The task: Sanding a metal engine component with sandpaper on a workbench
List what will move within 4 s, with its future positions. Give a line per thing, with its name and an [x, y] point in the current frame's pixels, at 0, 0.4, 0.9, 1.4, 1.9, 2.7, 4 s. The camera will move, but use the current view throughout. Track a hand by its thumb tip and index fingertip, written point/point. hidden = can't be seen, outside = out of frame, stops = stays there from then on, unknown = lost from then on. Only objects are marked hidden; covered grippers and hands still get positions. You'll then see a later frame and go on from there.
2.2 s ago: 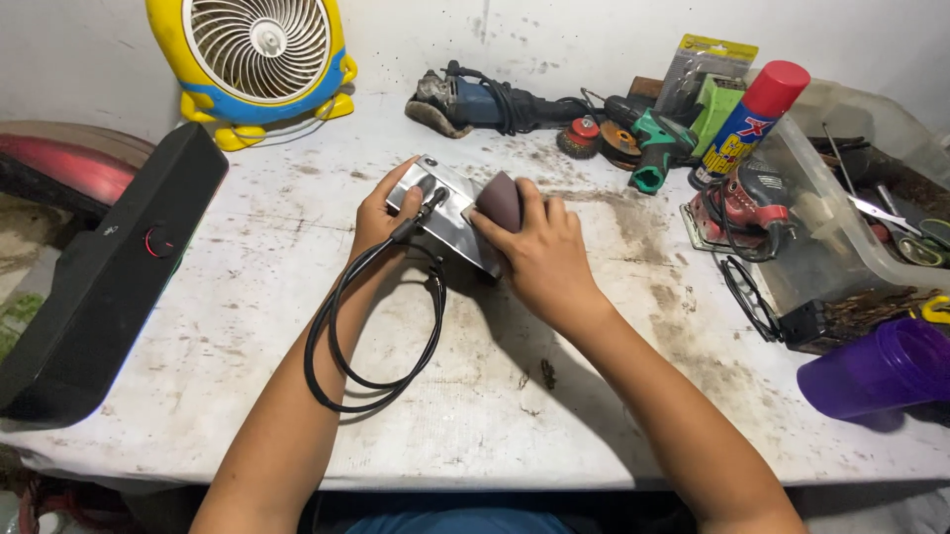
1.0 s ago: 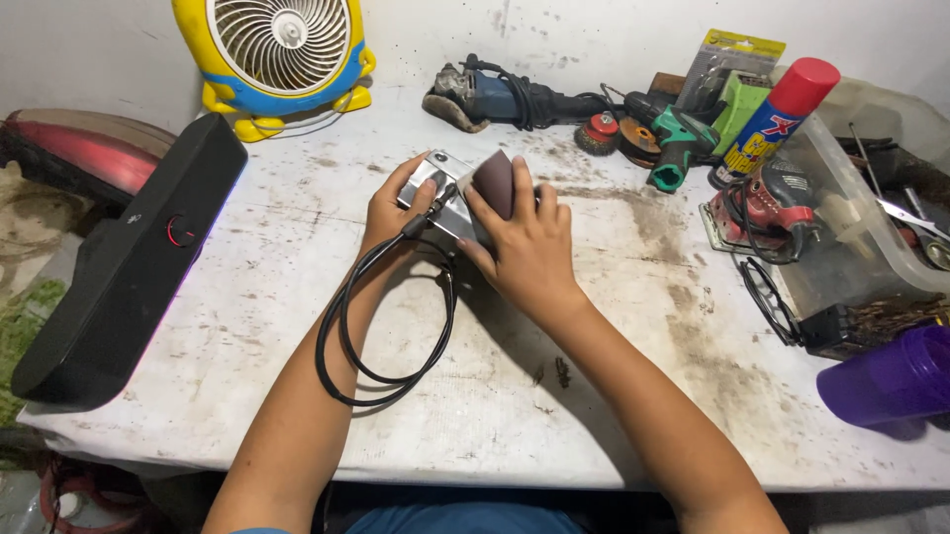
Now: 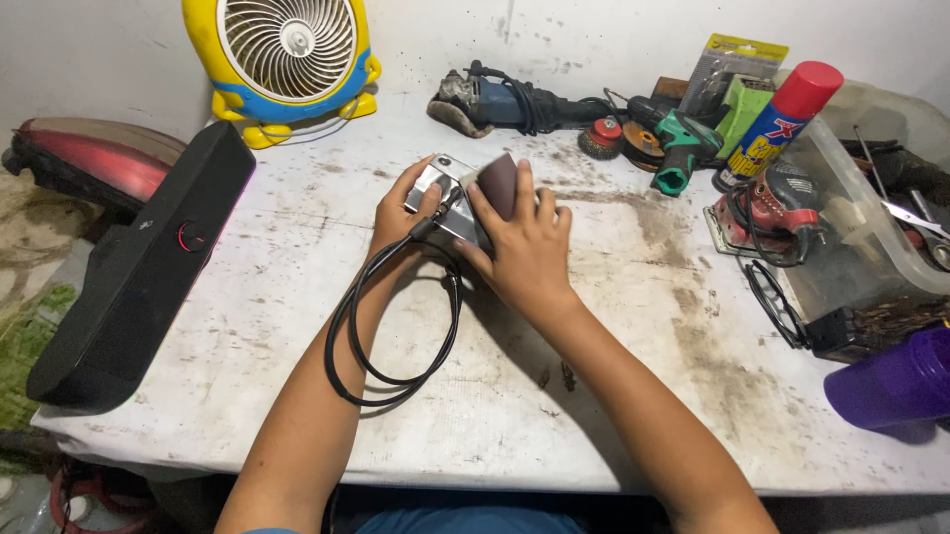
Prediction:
folded maroon sandpaper: [496, 184] [503, 176] [496, 178] [498, 181] [499, 186] [519, 206] [503, 179]
right hand: [455, 245]/[470, 187] [456, 235]/[480, 178] [449, 242]/[471, 180] [445, 247]/[474, 181] [443, 248]/[475, 186] [465, 265]/[494, 207] [459, 258]/[476, 184]

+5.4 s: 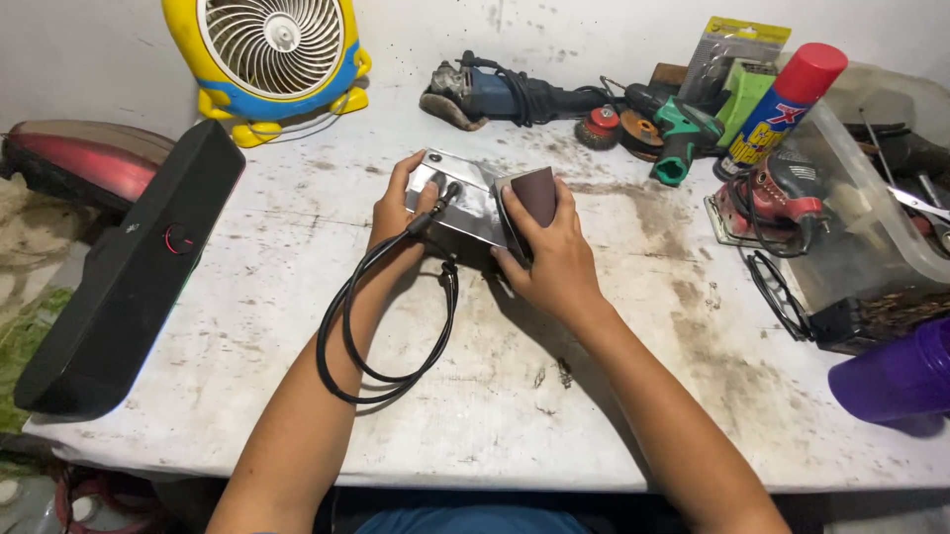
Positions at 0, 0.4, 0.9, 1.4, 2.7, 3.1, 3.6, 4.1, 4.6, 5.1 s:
silver metal engine cover with black cable: [463, 208] [472, 211] [486, 210] [490, 214] [496, 211] [491, 211] [496, 212] [464, 207] [460, 206] [489, 215]
folded maroon sandpaper: [531, 199] [555, 214] [526, 224] [555, 205] [575, 211] [553, 213] [591, 208] [562, 221] [552, 224] [539, 232]
left hand: [432, 181]/[426, 148] [436, 190]/[431, 152] [460, 207]/[446, 150] [487, 219]/[468, 160] [472, 206]/[455, 161] [460, 198]/[450, 149] [456, 199]/[445, 149] [416, 172]/[406, 134] [411, 167]/[406, 133] [466, 204]/[451, 151]
right hand: [495, 255]/[504, 189] [522, 259]/[527, 200] [489, 289]/[502, 208] [520, 275]/[534, 189] [520, 270]/[555, 192] [514, 280]/[533, 196] [559, 261]/[571, 197] [532, 268]/[538, 207] [525, 273]/[528, 207] [521, 284]/[520, 217]

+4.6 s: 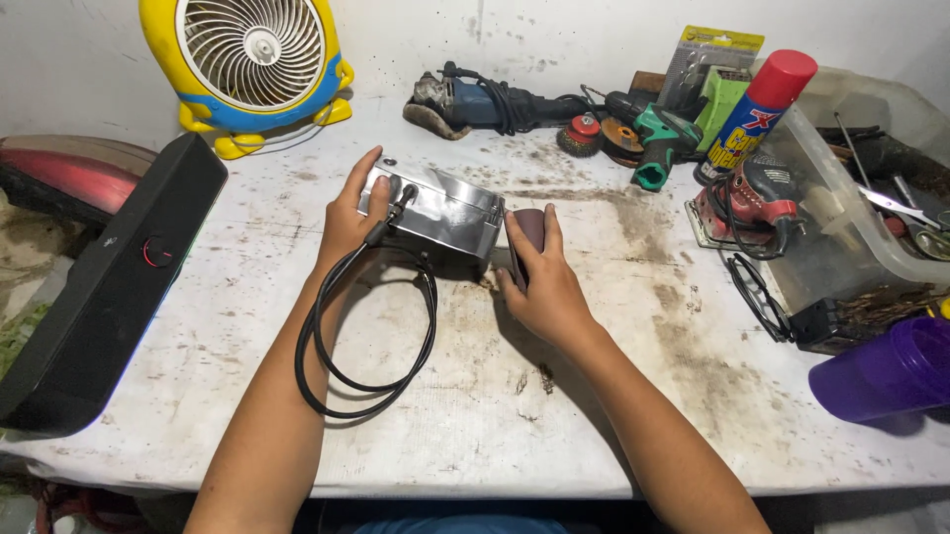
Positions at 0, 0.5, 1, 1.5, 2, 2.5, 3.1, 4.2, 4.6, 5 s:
silver metal engine cover with black cable: [436, 215] [465, 223] [461, 217] stops
folded maroon sandpaper: [528, 231] [517, 240] [519, 222] [525, 208] [519, 213] [523, 214] [525, 224] [515, 221] [507, 234] [517, 226]
left hand: [386, 177]/[382, 144] [441, 213]/[426, 161] [436, 212]/[422, 170] [441, 215]/[425, 172] [434, 211]/[417, 169] [432, 209]/[416, 169] stops
right hand: [503, 281]/[505, 215] [501, 291]/[498, 224] [487, 285]/[493, 204] [506, 271]/[509, 191] [495, 266]/[497, 194] [502, 271]/[503, 199] [505, 278]/[510, 209] [499, 271]/[490, 212] [499, 285]/[482, 229] [509, 276]/[494, 219]

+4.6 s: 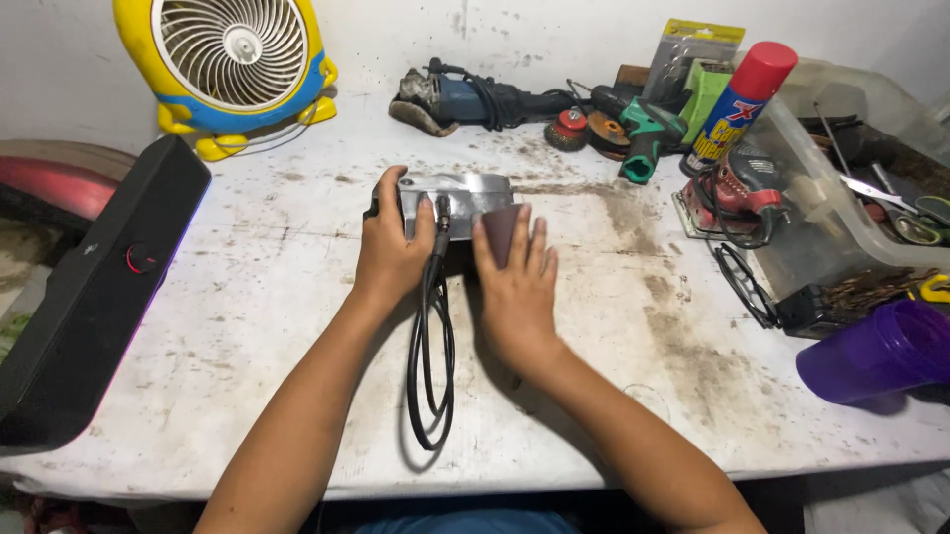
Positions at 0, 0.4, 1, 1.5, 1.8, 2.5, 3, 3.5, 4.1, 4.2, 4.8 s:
folded maroon sandpaper: [500, 231] [510, 223] [504, 226] [519, 220] [514, 230] [514, 225] [510, 231] [526, 224] [521, 230] [529, 220] [541, 204]
right hand: [493, 282]/[475, 227] [503, 273]/[487, 216] [504, 284]/[478, 222] [510, 278]/[494, 214] [502, 289]/[495, 219] [505, 282]/[493, 216] [497, 292]/[488, 221] [500, 289]/[507, 213] [499, 289]/[503, 219] [506, 278]/[510, 211] [539, 256]/[520, 197]

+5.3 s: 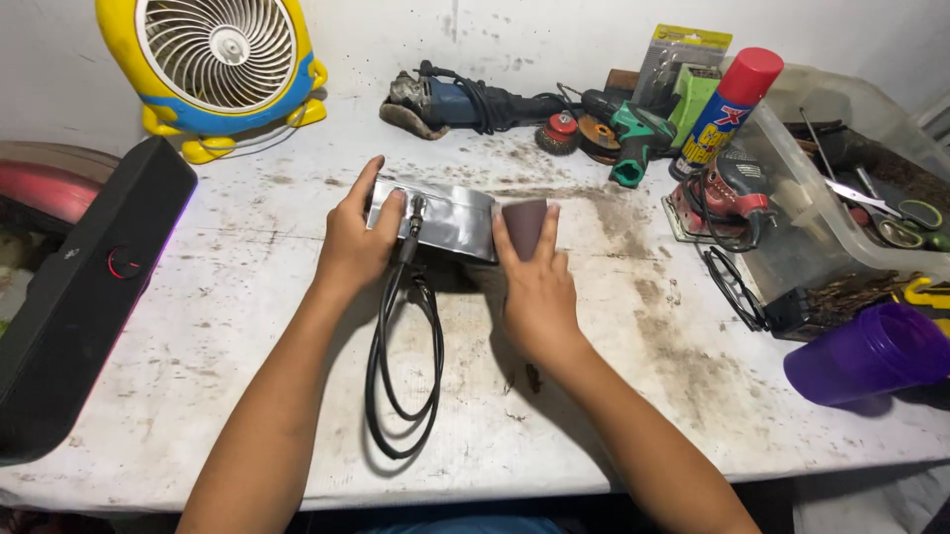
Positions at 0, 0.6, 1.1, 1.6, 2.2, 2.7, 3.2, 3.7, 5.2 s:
folded maroon sandpaper: [524, 227] [528, 219] [523, 247] [526, 218] [526, 213] [522, 245] [572, 202] [532, 214] [514, 235]
right hand: [523, 297]/[499, 219] [518, 274]/[505, 211] [513, 302]/[501, 243] [514, 272]/[504, 211] [518, 267]/[504, 209] [512, 302]/[499, 245] [549, 246]/[541, 202] [526, 275]/[510, 207] [505, 293]/[493, 232]

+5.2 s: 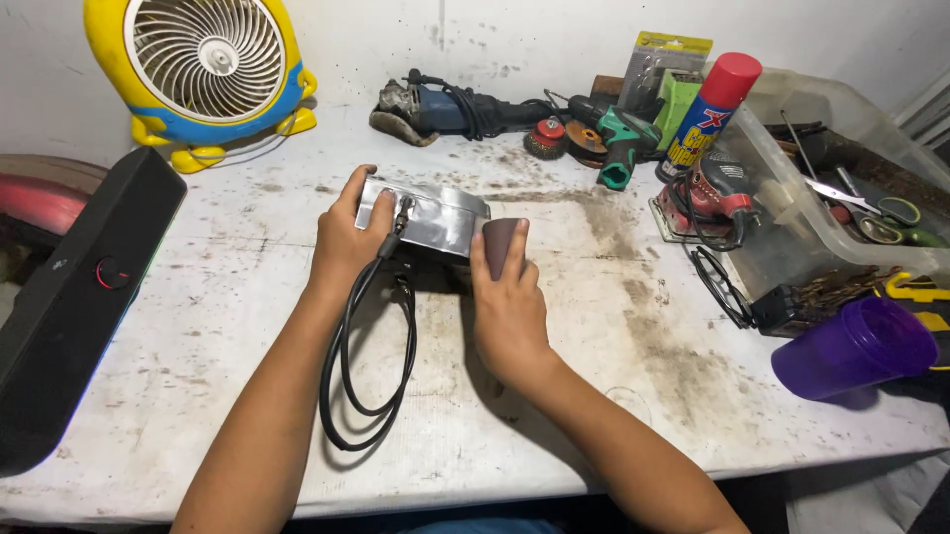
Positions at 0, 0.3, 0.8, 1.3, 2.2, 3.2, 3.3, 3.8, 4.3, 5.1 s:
silver metal engine cover with black cable: [423, 224] [422, 228] [424, 230] [426, 234] [422, 235] [431, 232] [438, 233] [442, 233] [447, 230] [437, 238]
folded maroon sandpaper: [502, 243] [501, 244] [512, 223] [504, 232] [478, 223] [477, 218] [508, 208] [503, 210] [522, 202] [552, 212]
left hand: [384, 196]/[372, 170] [386, 197]/[371, 171] [389, 198]/[372, 174] [392, 213]/[375, 188] [406, 224]/[376, 194] [407, 218]/[384, 188] [416, 223]/[389, 190] [432, 229]/[403, 191] [415, 220]/[390, 176] [390, 244]/[382, 195]
right hand: [495, 301]/[481, 241] [497, 302]/[481, 242] [504, 273]/[493, 215] [484, 309]/[483, 220] [475, 295]/[455, 216] [473, 295]/[454, 215] [492, 284]/[483, 193] [485, 280]/[480, 193] [511, 243]/[509, 186] [567, 214]/[568, 216]

